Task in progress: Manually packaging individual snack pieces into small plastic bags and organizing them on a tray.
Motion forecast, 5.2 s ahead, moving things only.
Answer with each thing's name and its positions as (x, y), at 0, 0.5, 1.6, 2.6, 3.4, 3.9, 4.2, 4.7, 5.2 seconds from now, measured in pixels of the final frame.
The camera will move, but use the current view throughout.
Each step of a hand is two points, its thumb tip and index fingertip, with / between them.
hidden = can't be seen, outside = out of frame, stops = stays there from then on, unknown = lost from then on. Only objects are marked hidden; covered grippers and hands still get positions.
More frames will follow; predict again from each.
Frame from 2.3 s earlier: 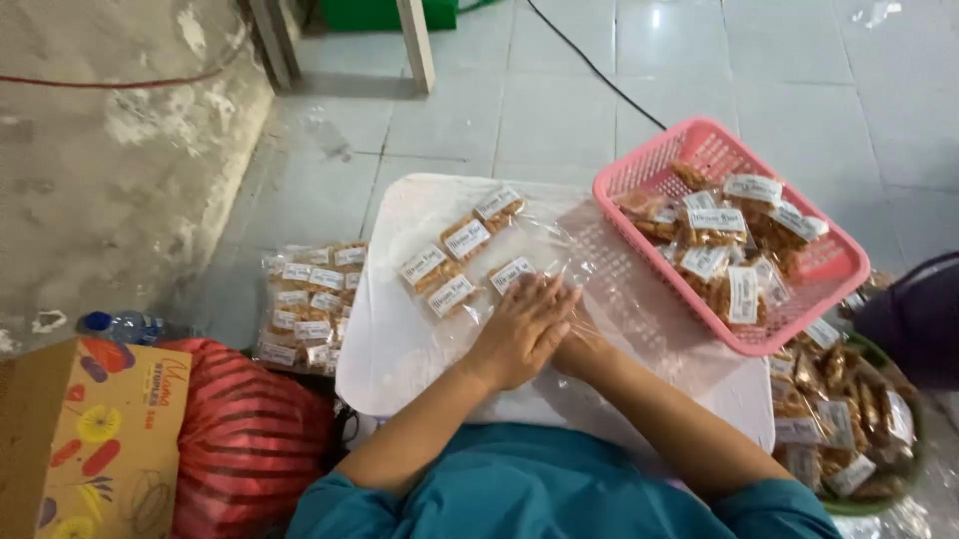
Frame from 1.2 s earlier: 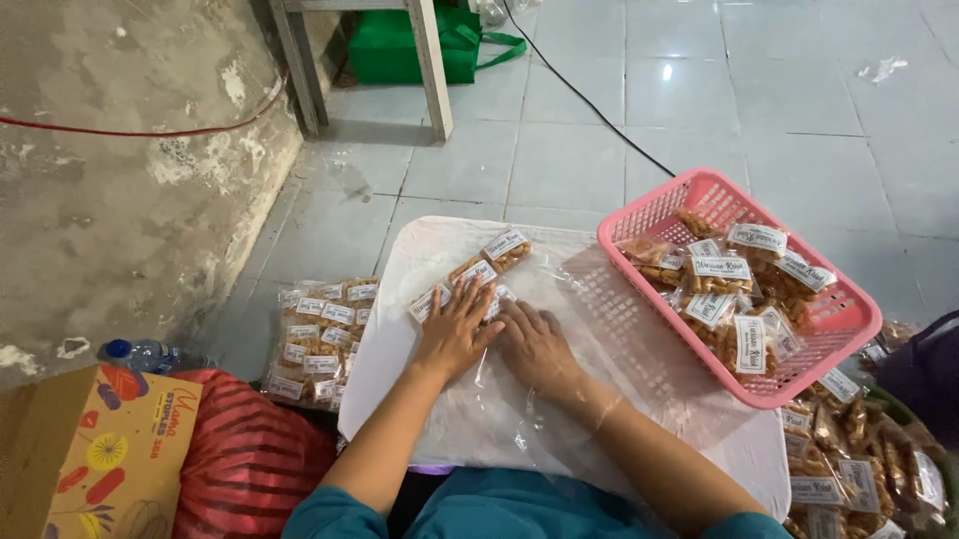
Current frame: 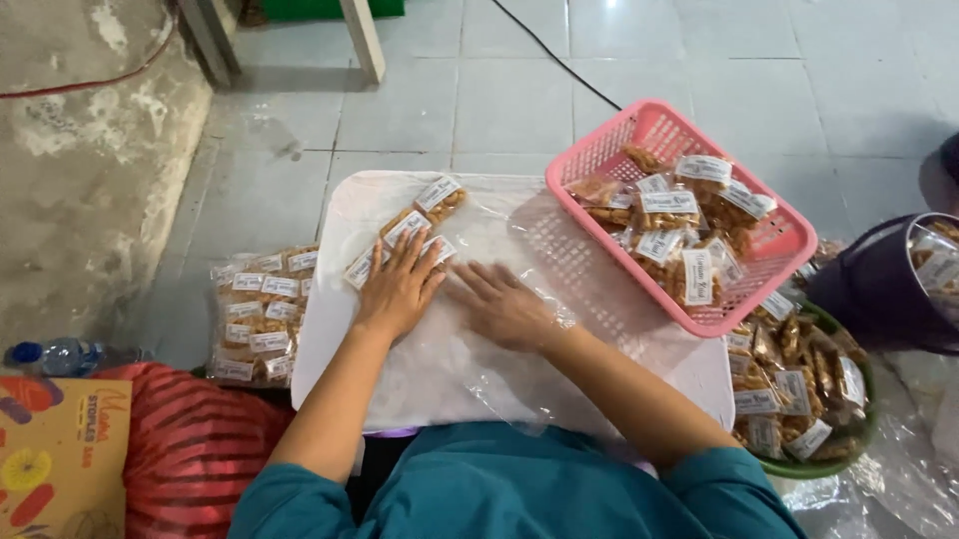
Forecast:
labeled clear snack packet: (701, 177) (701, 177) (680, 181) (728, 173) (707, 197) (695, 192) (601, 240) (526, 294) (543, 322)
left hand: (443, 276)/(439, 244) (449, 277)/(445, 246) (506, 328)/(492, 282) (502, 328)/(492, 277) (503, 326)/(491, 277) (506, 328)/(496, 274) (541, 333)/(516, 267) (507, 278)/(518, 270) (548, 335)/(539, 301)
right hand: (475, 324)/(451, 285) (609, 313)/(597, 309) (662, 194)/(694, 163) (722, 179)/(736, 175) (707, 210)/(721, 192) (703, 208)/(709, 193) (616, 245)/(614, 255) (532, 309)/(545, 262) (537, 299)/(533, 297)

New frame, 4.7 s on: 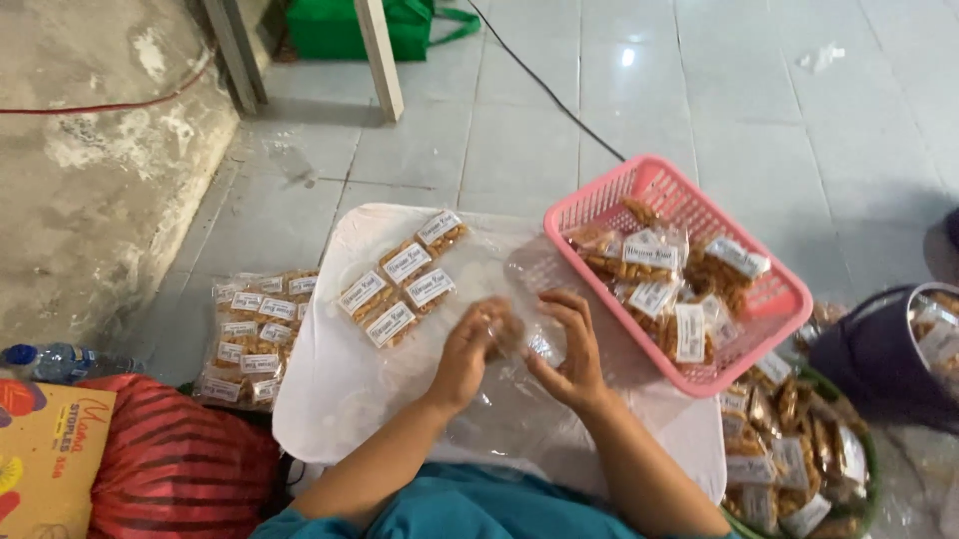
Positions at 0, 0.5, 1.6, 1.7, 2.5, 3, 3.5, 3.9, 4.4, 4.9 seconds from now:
labeled clear snack packet: (505, 332) (513, 354) (551, 354) (551, 350) (548, 294) (535, 297) (536, 294) (531, 299) (535, 288) (533, 289)
left hand: (498, 317)/(510, 311) (534, 377)/(528, 342) (572, 368)/(558, 350) (572, 366)/(560, 347) (560, 307)/(557, 286) (535, 285)/(535, 284) (534, 275)/(534, 263) (545, 277)/(538, 252) (540, 256)/(534, 245) (533, 252)/(529, 243)
right hand: (518, 350)/(533, 304) (524, 340)/(520, 338) (574, 296)/(571, 293) (574, 293)/(570, 291) (586, 247)/(579, 250) (549, 278)/(548, 256) (527, 306)/(528, 289) (521, 313)/(526, 305) (519, 319)/(530, 303) (515, 310)/(535, 300)

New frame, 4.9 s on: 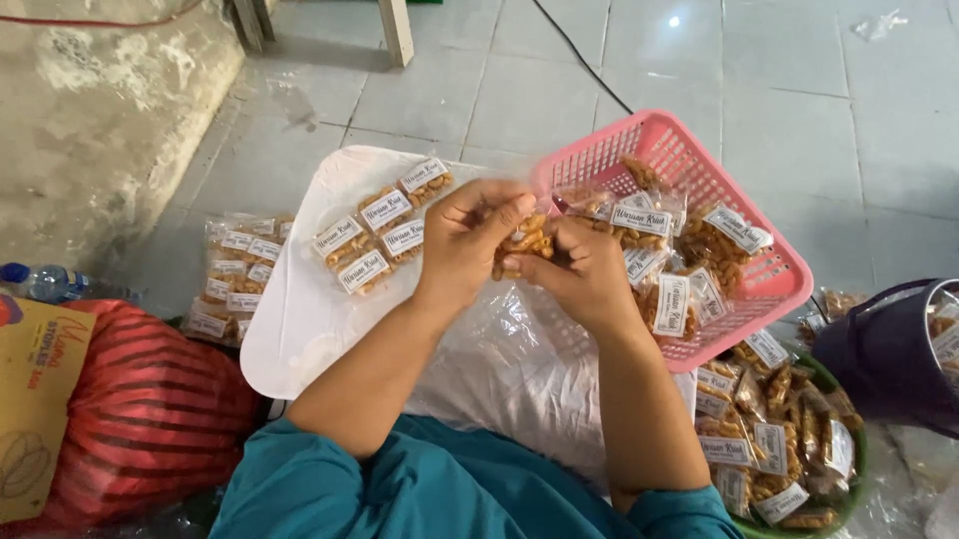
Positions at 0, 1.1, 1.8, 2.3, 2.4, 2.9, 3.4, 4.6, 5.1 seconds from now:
labeled clear snack packet: (524, 243) (495, 262) (475, 264) (479, 275) (479, 271) (480, 291) (458, 275) (498, 284) (496, 321)
left hand: (528, 202)/(524, 191) (505, 259)/(503, 256) (483, 243)/(479, 259) (473, 246)/(481, 256) (472, 240)/(485, 251) (479, 256)/(501, 270) (463, 249)/(486, 259) (487, 291)/(484, 278) (486, 309)/(498, 279)
right hand: (504, 264)/(526, 255) (522, 194)/(522, 189) (464, 258)/(475, 241) (645, 243)/(644, 229) (647, 248)/(645, 233) (493, 234)/(499, 229) (444, 285)/(438, 280) (534, 284)/(541, 263) (534, 331)/(545, 297)

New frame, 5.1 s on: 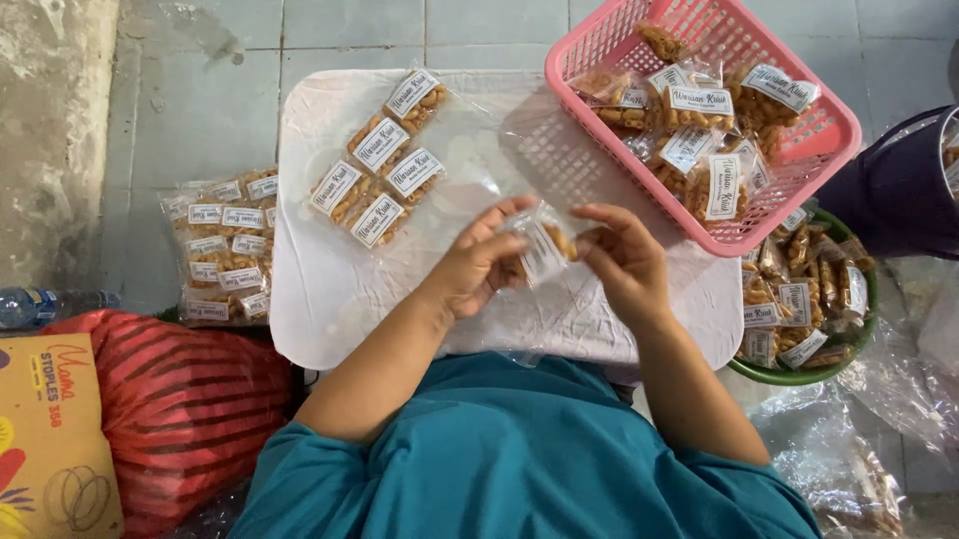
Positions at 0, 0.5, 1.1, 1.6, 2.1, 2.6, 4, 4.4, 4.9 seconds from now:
labeled clear snack packet: (538, 247) (551, 280) (605, 276) (559, 247) (503, 186) (463, 145) (438, 118) stops
labeled clear snack packet: (698, 106) (698, 106) (698, 106) (698, 106) (698, 106) (698, 106) (698, 106) (685, 104) (660, 80)
left hand: (527, 238)/(527, 199) (544, 264)/(551, 226) (545, 277)/(541, 230) (530, 243)/(540, 214) (526, 229)/(536, 202) (529, 230)/(545, 195) (491, 189)/(464, 144) (499, 197)/(470, 145) (559, 190)/(559, 148)
right hand: (582, 249)/(587, 210) (573, 288)/(570, 278) (625, 291)/(618, 285) (578, 265)/(565, 263) (520, 243)/(521, 224) (466, 205)/(463, 171) (527, 247)/(523, 203) (675, 145)/(682, 100) (668, 107)/(637, 115)

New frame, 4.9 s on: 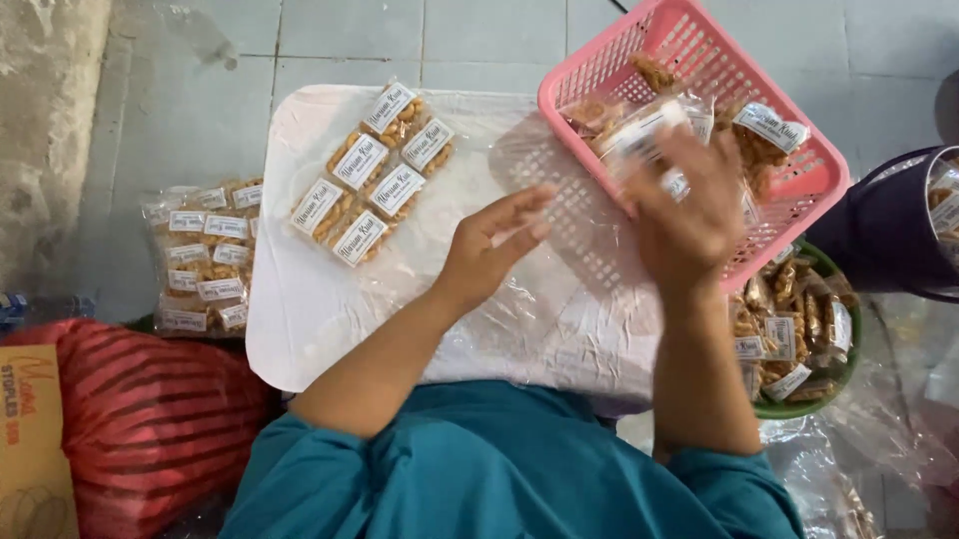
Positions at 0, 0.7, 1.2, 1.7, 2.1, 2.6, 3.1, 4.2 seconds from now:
labeled clear snack packet: (644, 135) (550, 215) (524, 204) (544, 252) (550, 252) (544, 253) (542, 261) (528, 247)
left hand: (543, 233)/(544, 191) (534, 228)/(521, 215) (531, 238)/(524, 209) (559, 281)/(551, 244) (562, 290)/(542, 255) (562, 294)/(548, 263) (555, 261)/(539, 250) (527, 229)/(522, 229)
right hand: (654, 157)/(622, 164) (552, 231)/(578, 177) (541, 243)/(564, 192) (562, 215)/(558, 222) (570, 211)/(567, 222) (567, 213)/(564, 225) (557, 220)/(553, 230) (542, 243)/(540, 229)

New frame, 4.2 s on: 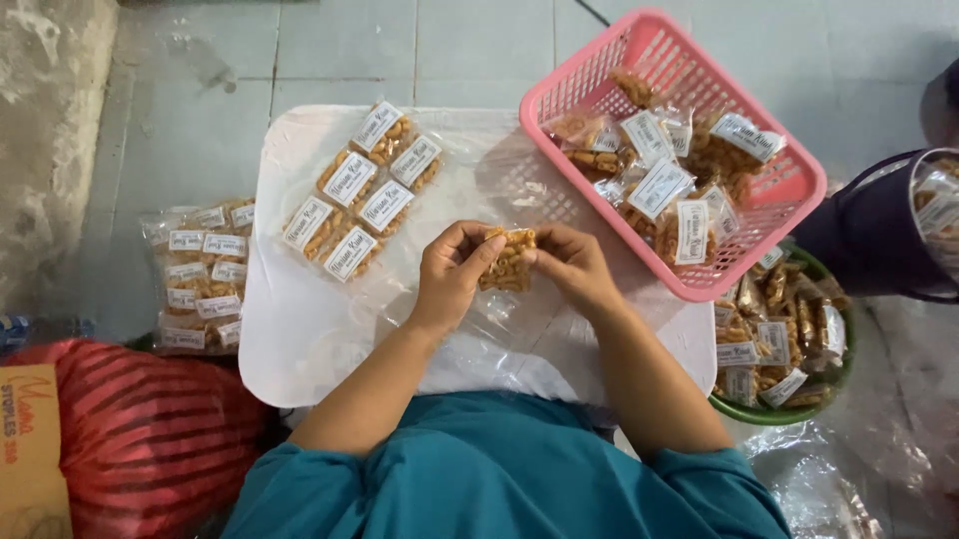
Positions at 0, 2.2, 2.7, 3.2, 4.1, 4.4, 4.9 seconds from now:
labeled clear snack packet: (506, 259) (493, 276) (491, 277) (503, 265) (495, 228) (480, 248) (479, 258)
left hand: (505, 242)/(501, 241) (495, 260)/(489, 255) (494, 262)/(490, 255) (493, 249)/(492, 242) (499, 254)/(479, 231) (480, 231)/(474, 223) (477, 230)/(482, 227)

